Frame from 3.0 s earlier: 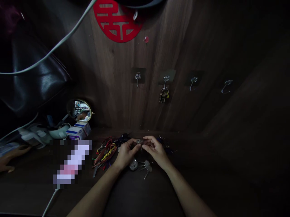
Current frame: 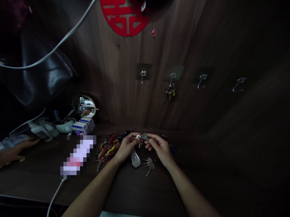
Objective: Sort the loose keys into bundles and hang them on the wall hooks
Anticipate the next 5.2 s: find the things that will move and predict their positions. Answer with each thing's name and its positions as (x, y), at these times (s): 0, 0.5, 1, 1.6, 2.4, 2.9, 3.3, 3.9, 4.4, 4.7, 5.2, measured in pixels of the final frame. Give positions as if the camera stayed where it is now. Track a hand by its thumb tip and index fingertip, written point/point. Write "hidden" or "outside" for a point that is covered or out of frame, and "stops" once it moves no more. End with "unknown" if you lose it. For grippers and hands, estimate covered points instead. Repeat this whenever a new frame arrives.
small bunch of silver keys: (142, 139) (142, 141) (143, 147) (156, 137) (171, 93) stops
bunch of round-headed silver keys: (150, 165) (150, 165) (150, 165) (150, 165) (150, 165) (150, 165) (150, 165) (149, 165) (150, 160) (147, 150) (146, 143)
left hand: (141, 139)/(141, 135) (141, 139)/(141, 141) (145, 142)/(143, 144) (141, 139)/(141, 141) (141, 139)/(142, 141) (141, 139)/(142, 142) (141, 140)/(142, 142) (141, 140)/(142, 142) (142, 140)/(143, 142) (144, 143)/(147, 142) (146, 148)/(147, 146)
right hand: (150, 139)/(147, 135) (149, 140)/(146, 137) (147, 141)/(146, 143) (161, 133)/(160, 135) (174, 86)/(175, 91) (164, 115)/(165, 118) (150, 153)/(151, 152) (147, 164)/(146, 160) (148, 148)/(147, 145) (149, 142)/(149, 142) (152, 139)/(154, 140)

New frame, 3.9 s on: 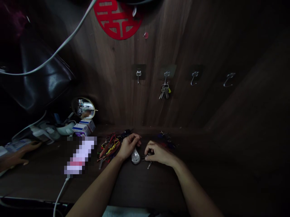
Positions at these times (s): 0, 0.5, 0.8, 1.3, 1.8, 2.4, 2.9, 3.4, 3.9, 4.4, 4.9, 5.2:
bunch of round-headed silver keys: (149, 160) (149, 155) (146, 146) (145, 140) (145, 141) (143, 141) (143, 142) (148, 142) (157, 133) (171, 101) (162, 91) (161, 92)
left hand: (140, 137)/(141, 139) (141, 137)/(142, 139) (143, 140)/(146, 139) (145, 145)/(146, 143) (143, 140)/(143, 143) (142, 138)/(142, 142) (142, 138)/(141, 144) stops
right hand: (146, 160)/(146, 156) (147, 145)/(146, 142) (147, 138)/(148, 138) (150, 136)/(152, 136) (148, 136)/(149, 137) (147, 140)/(144, 138) (146, 140)/(144, 140) (151, 136)/(151, 136) (159, 126)/(159, 127) (174, 89)/(175, 92) (169, 81)/(170, 80) (166, 84)/(168, 84)

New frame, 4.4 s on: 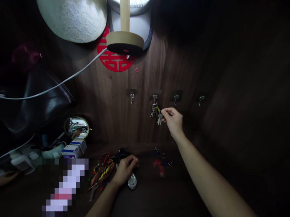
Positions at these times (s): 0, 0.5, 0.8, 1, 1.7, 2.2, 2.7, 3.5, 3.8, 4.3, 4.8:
bunch of round-headed silver keys: (160, 119) (152, 110) stops
left hand: (137, 159)/(137, 166) (137, 158)/(137, 165) (137, 158)/(137, 165) (137, 159)/(137, 165) (140, 160)/(138, 167) (142, 163)/(141, 167) (154, 163)/(158, 159) (155, 159)/(157, 158) (160, 161)/(163, 160) (166, 164)/(168, 161) (171, 167)/(169, 160)
right hand: (162, 110)/(163, 112) (157, 103)/(158, 102) (155, 105)/(157, 105) (155, 107)/(157, 106) (165, 145)/(164, 146) (168, 158)/(163, 155) (173, 159)/(169, 161) (179, 162)/(175, 162) (177, 164)/(176, 166) (176, 156)/(174, 159) (172, 158)/(170, 160)

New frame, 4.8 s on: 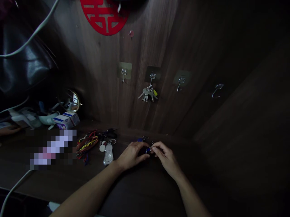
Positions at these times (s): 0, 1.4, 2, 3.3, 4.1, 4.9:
blue fob on a key ring: (148, 150) (147, 148) hidden (150, 154) (170, 128) (175, 99)
left hand: (149, 157)/(150, 149) (148, 151)/(147, 151) (138, 141)/(141, 140) (147, 149)/(147, 150) (142, 146)/(145, 147) (142, 147)/(145, 149)
right hand: (153, 148)/(151, 150) (150, 147)/(150, 148) (135, 170)/(130, 165) (150, 145)/(151, 150) (172, 121)/(169, 124) (177, 98)/(176, 99)

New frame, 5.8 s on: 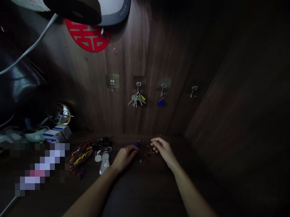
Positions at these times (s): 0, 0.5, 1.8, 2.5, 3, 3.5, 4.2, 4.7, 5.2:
key ring with red tag: hidden (142, 157) (140, 150) (134, 159) (138, 156) (140, 147) (153, 135) (160, 109) (158, 112)
left hand: (137, 151)/(140, 152) (135, 149)/(138, 149) (138, 144)/(144, 147) (139, 146)/(139, 151) (139, 146)/(144, 148) (140, 149)/(141, 148) (143, 154)/(144, 155) stops
right hand: (153, 141)/(151, 141) (145, 151)/(145, 154) (146, 142)/(145, 143) (142, 145)/(140, 146) (147, 141)/(145, 142) (146, 141)/(144, 142) (158, 125)/(157, 127) (165, 94)/(166, 97) (162, 106)/(162, 106)

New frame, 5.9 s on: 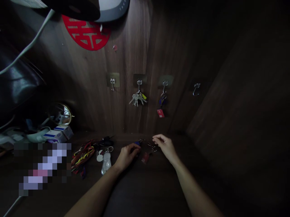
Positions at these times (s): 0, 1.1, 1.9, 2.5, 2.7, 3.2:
red tag keychain with metal clasp: (146, 157) (146, 157) (143, 162) stops
left hand: (139, 149)/(141, 149) (136, 147)/(138, 146) (139, 155)/(141, 152) (138, 145)/(139, 146) (138, 144)/(137, 147) (138, 142)/(144, 144)
right hand: (154, 138)/(153, 138) (152, 147)/(151, 147) (144, 150)/(142, 149) (142, 147)/(141, 147) (141, 149)/(140, 151) (146, 141)/(144, 144)

